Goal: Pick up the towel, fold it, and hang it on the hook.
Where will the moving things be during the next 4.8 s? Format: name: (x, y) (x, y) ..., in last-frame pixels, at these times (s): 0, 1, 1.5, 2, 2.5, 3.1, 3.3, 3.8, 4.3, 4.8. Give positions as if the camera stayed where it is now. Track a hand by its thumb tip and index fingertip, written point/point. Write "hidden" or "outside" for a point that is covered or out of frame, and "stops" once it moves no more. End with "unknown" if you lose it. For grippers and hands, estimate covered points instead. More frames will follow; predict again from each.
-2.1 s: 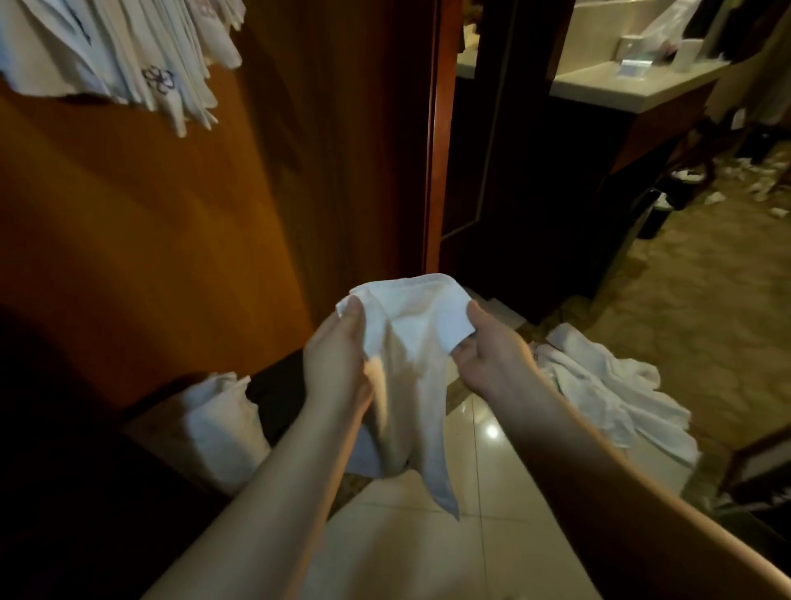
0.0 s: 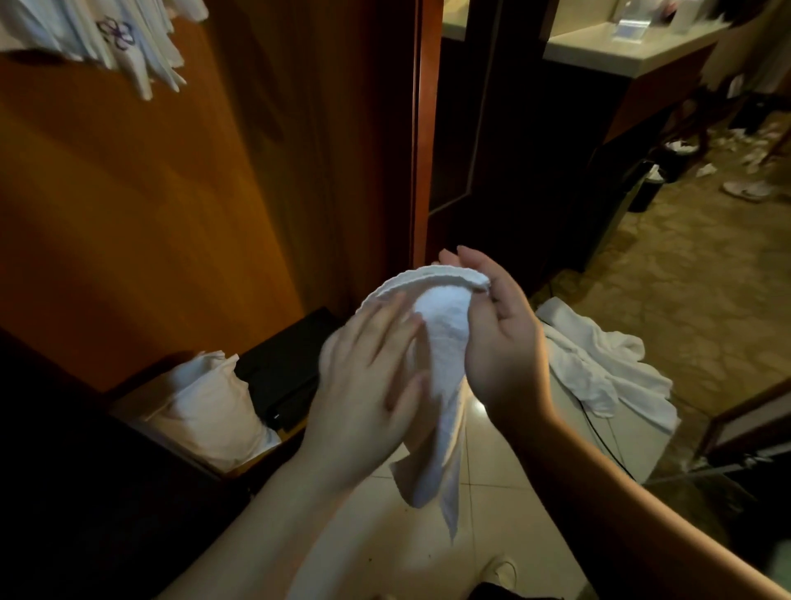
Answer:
white towel with purple flower: (439, 377) (384, 337) (348, 291) (359, 278) (381, 300) (389, 286) (393, 293) (397, 349) (400, 375) (394, 372)
left hand: (416, 367)/(412, 307) (332, 240)/(286, 243) (305, 143)/(250, 135) (301, 74)/(264, 77) (302, 130)/(273, 139) (317, 159)/(341, 178) (322, 184)/(338, 192) (321, 244)/(338, 239) (336, 284)/(355, 283) (388, 288)/(407, 289)
right hand: (479, 286)/(465, 247) (484, 237)/(464, 208) (463, 153)/(447, 136) (454, 167)/(429, 156) (460, 136)/(437, 132) (472, 127)/(452, 133) (479, 159)/(456, 163) (474, 231)/(453, 252) (455, 278)/(438, 300) (402, 288)/(382, 297)

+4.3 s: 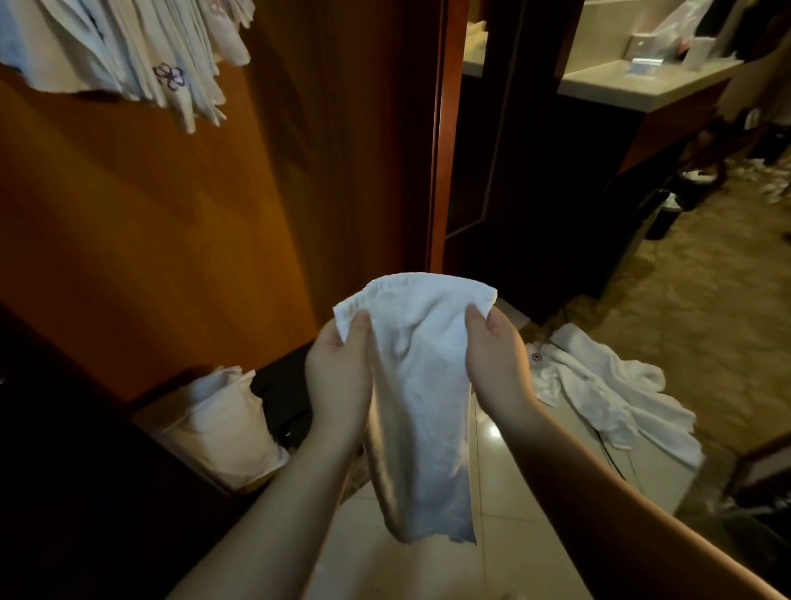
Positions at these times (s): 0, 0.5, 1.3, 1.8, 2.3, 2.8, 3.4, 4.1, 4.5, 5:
white towel with purple flower: (418, 396) (413, 393) (401, 390) (407, 357) (411, 308) (381, 258) (387, 226) (384, 221) (380, 219) (366, 217)
left hand: (360, 306)/(378, 306) (410, 311)/(428, 313) (394, 283)/(420, 283) (388, 261)/(355, 236) (395, 154)/(404, 157) (351, 31)/(347, 54) outside outside outside outside
right hand: (473, 303)/(456, 323) (422, 311)/(404, 320) (396, 349)/(396, 327) (412, 251)/(400, 251) (446, 204)/(425, 210) (403, 255)/(426, 235) (403, 235)/(424, 207) (422, 226)/(408, 241) (397, 275)/(397, 279) (377, 287)/(378, 283)

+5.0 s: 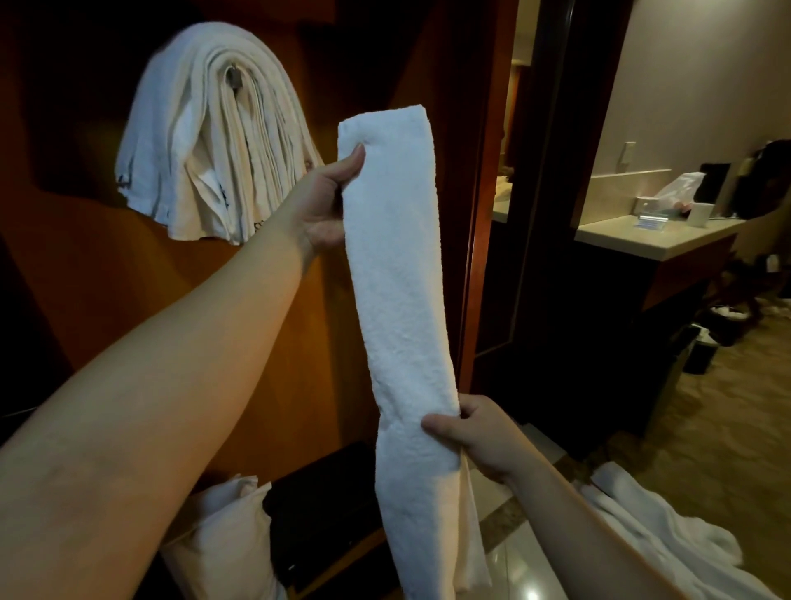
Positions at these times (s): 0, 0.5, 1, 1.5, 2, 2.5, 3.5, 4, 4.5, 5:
white towel with purple flower: (410, 359) (425, 345) (419, 400) (457, 397) (439, 317) (475, 298) (496, 315) (465, 259) (505, 269) (470, 320)
left hand: (373, 157)/(385, 164) (369, 149)/(373, 154) (385, 200)/(371, 212) (401, 360)/(415, 385) (430, 384)/(390, 335) (381, 376)/(384, 372) (404, 436)/(396, 408) (443, 434)/(409, 392) (362, 334)/(354, 296) (295, 374)/(306, 382)
right hand: (417, 422)/(415, 413) (441, 388)/(445, 382) (439, 466)/(434, 464) (477, 369)/(461, 365) (449, 299)/(440, 295) (488, 264)/(478, 275) (542, 261)/(524, 259) (520, 207)/(499, 206) (592, 210)/(582, 200) (547, 286)/(538, 285)

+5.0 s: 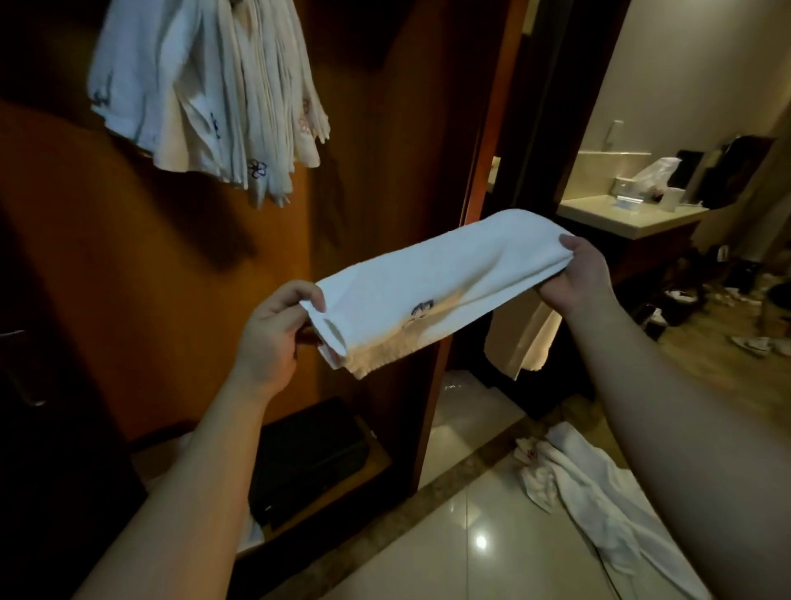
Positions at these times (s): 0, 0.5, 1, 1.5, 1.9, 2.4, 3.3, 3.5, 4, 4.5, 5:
white towel with purple flower: (476, 266) (453, 277) (446, 255) (447, 161) (423, 79) (345, 10) outside outside outside outside outside
left hand: (306, 305)/(321, 311) (327, 353)/(306, 331) (345, 407)/(328, 362) (396, 249)/(424, 270) (394, 108)/(426, 111) outside/(285, 15) outside outside outside outside outside
right hand: (546, 241)/(536, 241) (529, 239)/(504, 233) (489, 225)/(476, 230) (433, 140)/(412, 157) (417, 62)/(386, 85) (377, 26)/(338, 62) outside outside outside outside outside/(269, 5)

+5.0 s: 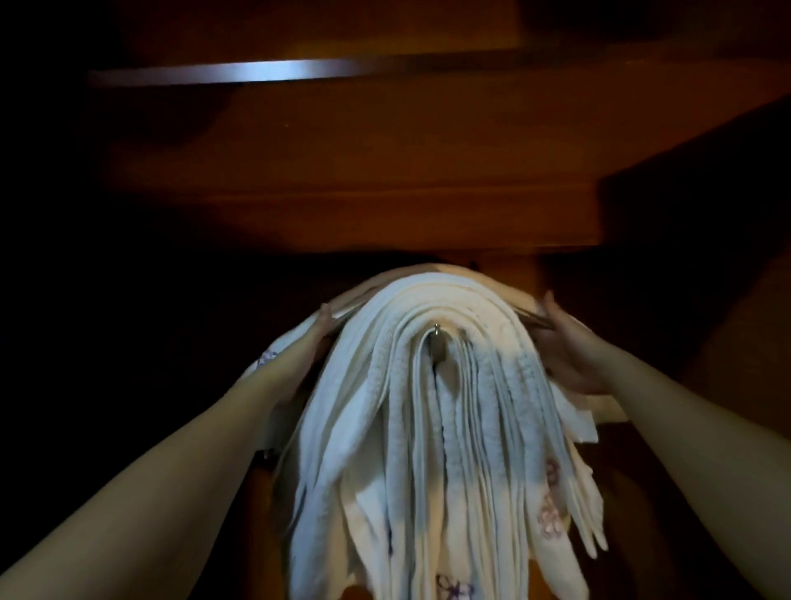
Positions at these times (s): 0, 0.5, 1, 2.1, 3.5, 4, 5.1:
white towel with purple flower: (433, 270) (340, 317) outside stops

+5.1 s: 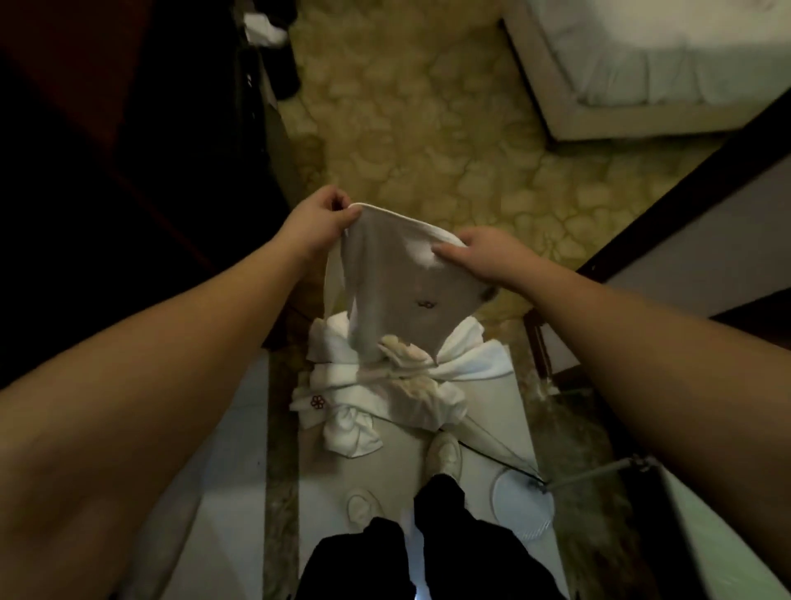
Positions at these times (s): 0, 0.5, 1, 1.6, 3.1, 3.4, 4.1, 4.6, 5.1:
white towel with red flower: (402, 291) (417, 518) hidden hidden hidden hidden hidden hidden hidden
left hand: (361, 207)/(353, 212) (370, 583)/(396, 429) unknown
right hand: (430, 244)/(445, 260) (283, 226)/(284, 279) unknown

